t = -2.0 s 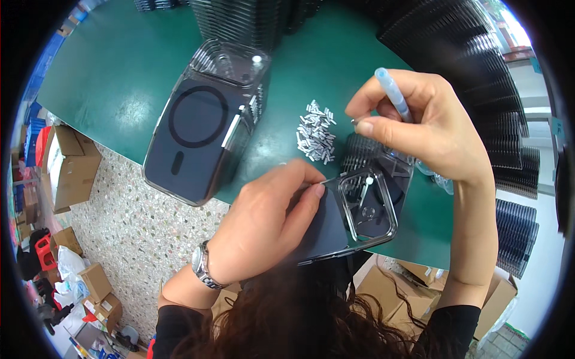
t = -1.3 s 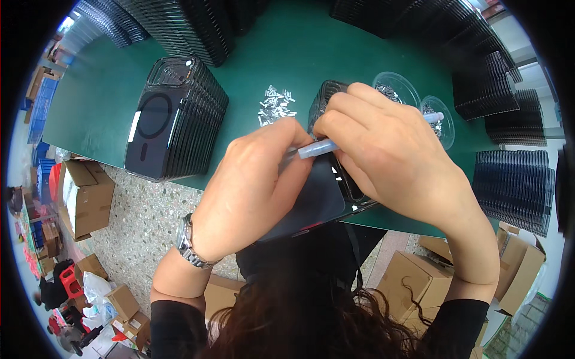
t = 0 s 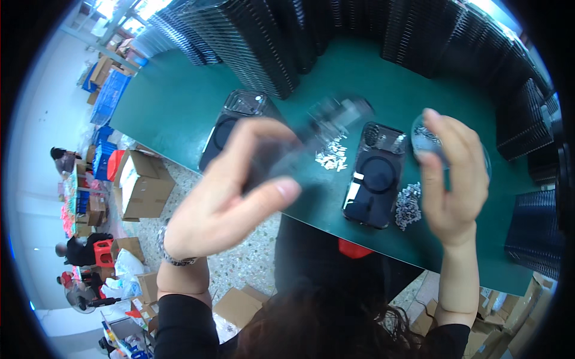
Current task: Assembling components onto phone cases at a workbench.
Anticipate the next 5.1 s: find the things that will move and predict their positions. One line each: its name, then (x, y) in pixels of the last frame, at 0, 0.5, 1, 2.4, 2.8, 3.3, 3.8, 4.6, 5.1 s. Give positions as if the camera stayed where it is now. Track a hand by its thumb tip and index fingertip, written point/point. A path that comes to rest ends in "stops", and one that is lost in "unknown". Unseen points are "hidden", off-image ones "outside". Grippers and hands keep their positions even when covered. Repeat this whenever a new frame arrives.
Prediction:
light blue pen-like tool: (431, 154) (456, 210) (440, 211) (443, 198) (444, 199) (397, 187) (421, 190) (384, 121) (359, 120)
clear phone case with dark back: (301, 148) (228, 130) stops
clear phone case with dark back: (375, 175) (375, 175) (375, 175) (328, 200) (355, 226) (348, 223) (344, 220) (309, 228) (304, 226)
left hand: (291, 179)/(281, 137) (244, 152)/(214, 120) (399, 184)/(403, 123) (323, 163)/(330, 157) (366, 194)/(366, 188) (361, 192)/(362, 185) (360, 190)/(356, 183) (317, 203)/(318, 199) (315, 204)/(316, 201)
right hand: (416, 152)/(426, 118) (444, 198)/(449, 185) (424, 199)/(424, 194) (426, 195)/(426, 193) (420, 202)/(420, 196) (395, 194)/(388, 181) (390, 200)/(384, 169) (359, 130)/(356, 120) (343, 135)/(342, 134)

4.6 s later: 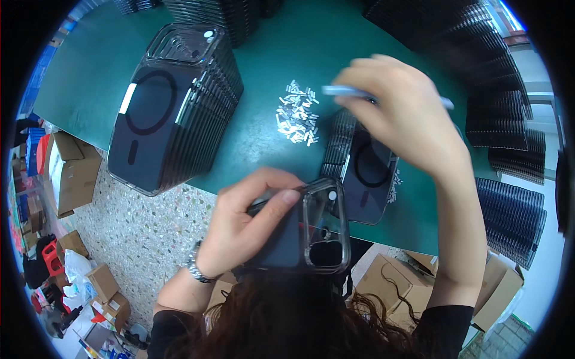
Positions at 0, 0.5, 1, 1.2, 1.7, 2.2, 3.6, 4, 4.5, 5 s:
light blue pen-like tool: (386, 97) (334, 83) (341, 82) (336, 82) (342, 72) (399, 155) (475, 212) (455, 182) (421, 206) (412, 183)
clear phone case with dark back: (283, 229) (273, 223) (282, 218) (283, 218) (286, 214) (325, 211) (379, 206) (153, 70) (147, 110) (147, 110)
left hand: (291, 197)/(291, 191) (283, 194)/(283, 188) (284, 187)/(283, 180) (284, 190)/(283, 183) (279, 184)/(279, 177) (322, 170)/(322, 165) (381, 237)/(362, 173) (180, 104)/(134, 37) (165, 140)/(99, 60) (382, 185)/(401, 118)
right hand: (350, 102)/(346, 87) (310, 99)/(308, 97) (317, 98)/(315, 92) (313, 98)/(310, 93) (325, 97)/(333, 88) (377, 171)/(370, 160) (419, 205)/(455, 182) (447, 177)/(456, 162) (409, 195)/(415, 184) (399, 173)/(401, 165)

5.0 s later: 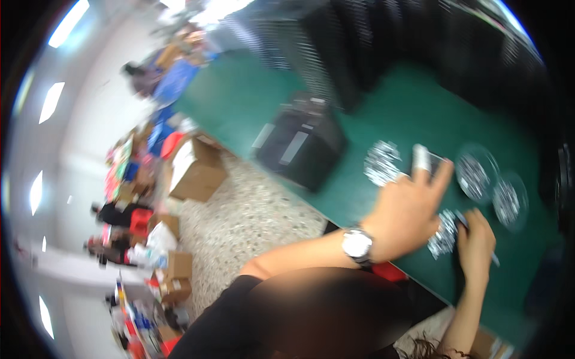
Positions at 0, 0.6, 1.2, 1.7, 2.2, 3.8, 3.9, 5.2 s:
light blue pen-like tool: (475, 236) (486, 226) (422, 208) (429, 201) (453, 205) (421, 170) (423, 174) (450, 201)
clear phone case with dark back: (422, 193) (390, 197) (380, 228) (386, 224) (379, 219) (370, 219) (371, 221) (381, 216)
left hand: (431, 217)/(443, 159) (376, 172)/(381, 162) (390, 199)/(399, 193) (396, 197)/(396, 195) (389, 191)/(388, 189) (374, 190)/(375, 186) (377, 191)/(378, 187) (385, 189)/(387, 185)
right hand: (465, 226)/(467, 217) (480, 224)/(481, 220) (428, 213)/(419, 198) (424, 206)/(419, 189) (421, 209)/(417, 187) (402, 191)/(398, 178) (404, 195)/(399, 182) (413, 202)/(412, 187)

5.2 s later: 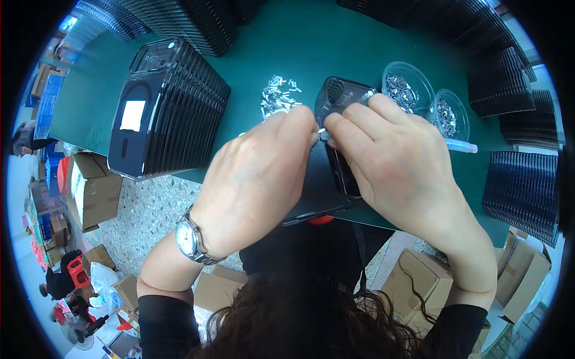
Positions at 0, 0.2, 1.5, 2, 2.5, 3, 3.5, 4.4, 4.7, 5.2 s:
light blue pen-like tool: (400, 140) (402, 134) (436, 181) (418, 162) (432, 163) (389, 168) (374, 158) (395, 163) (353, 68) (332, 62)
clear phone case with dark back: (305, 180) (308, 177) (127, 107) stops
clear phone case with dark back: (346, 117) (346, 117) (346, 117) (345, 124) (275, 170) (314, 205) (319, 209) (311, 201) (274, 213) (255, 197)
left hand: (300, 142)/(303, 137) (300, 133)/(302, 129) (218, 132)/(161, 54) (348, 140)/(355, 64) (257, 134)/(260, 108) (311, 170)/(317, 162) (328, 171)/(322, 167) (312, 170)/(304, 168) (270, 181)/(268, 178) (247, 169)/(248, 164)
right hand: (345, 149)/(340, 130) (348, 142)/(342, 120) (422, 169)/(426, 160) (397, 149)/(396, 145) (412, 161)/(414, 158) (374, 169)/(374, 162) (363, 165)/(364, 154) (352, 173)/(350, 156) (321, 83)/(323, 74) (299, 85)/(300, 81)

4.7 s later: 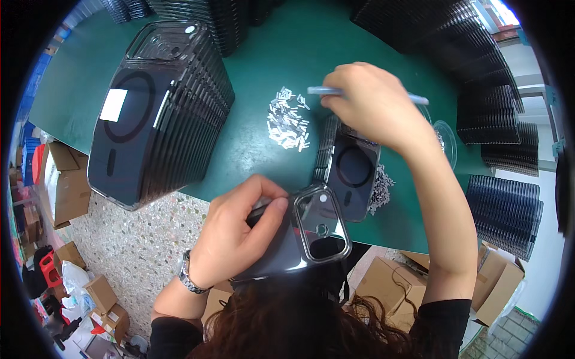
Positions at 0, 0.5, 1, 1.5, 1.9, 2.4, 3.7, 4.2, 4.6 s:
light blue pen-like tool: (367, 94) (342, 82) (378, 156) (391, 172) (389, 175) (400, 173) (418, 182) (416, 180) (464, 213)
clear phone case with dark back: (283, 235) (261, 216) (297, 212) (324, 220) (335, 221) (344, 221) (334, 221) (343, 224) (374, 234)
left hand: (280, 203)/(276, 199) (253, 187)/(254, 182) (294, 172)/(295, 164) (315, 182)/(322, 173) (318, 183)/(338, 173) (324, 183)/(335, 177) (329, 182)/(334, 172) (323, 191)/(334, 177) (346, 267)/(317, 192)
right hand: (334, 104)/(335, 95) (306, 101)/(306, 96) (343, 172)/(339, 162) (359, 181)/(357, 172) (372, 184)/(368, 171) (381, 179)/(378, 168) (373, 188)/(369, 160) (362, 188)/(361, 162) (406, 206)/(429, 183)

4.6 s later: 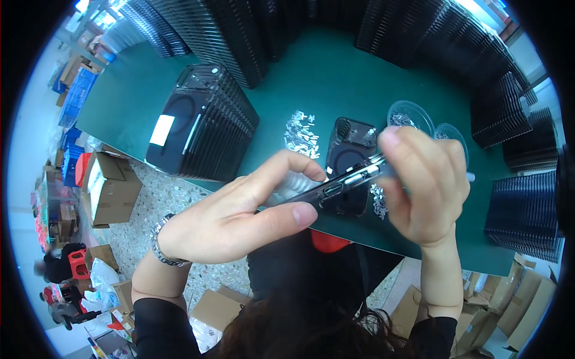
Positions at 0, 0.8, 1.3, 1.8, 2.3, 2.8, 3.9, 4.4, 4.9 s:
light blue pen-like tool: (429, 173) (439, 207) (424, 203) (424, 202) (441, 189) (435, 190) (430, 186) (412, 188) (393, 179)
clear phone case with dark back: (328, 187) (193, 108) stops
clear phone case with dark back: (349, 165) (349, 165) (350, 166) (269, 153) (311, 188) (340, 214) (344, 221) stops
small silver button piece: hidden hidden hidden hidden (417, 185) (407, 190) (395, 190) (380, 185) (365, 183)
left hand: (310, 217)/(308, 177) (187, 149)/(150, 91) (366, 176)/(370, 117) (247, 129)/(281, 104) (285, 164)/(295, 143) (345, 192)/(348, 185) (349, 185)/(348, 185) (351, 184)/(348, 184) (350, 185)/(343, 185)
right hand: (369, 174)/(376, 145) (426, 193)/(430, 185) (407, 191)/(406, 186) (406, 190)/(409, 189) (419, 185)/(420, 182) (408, 192)/(407, 184) (395, 195)/(398, 189) (391, 190)/(388, 180) (378, 183)/(384, 177)

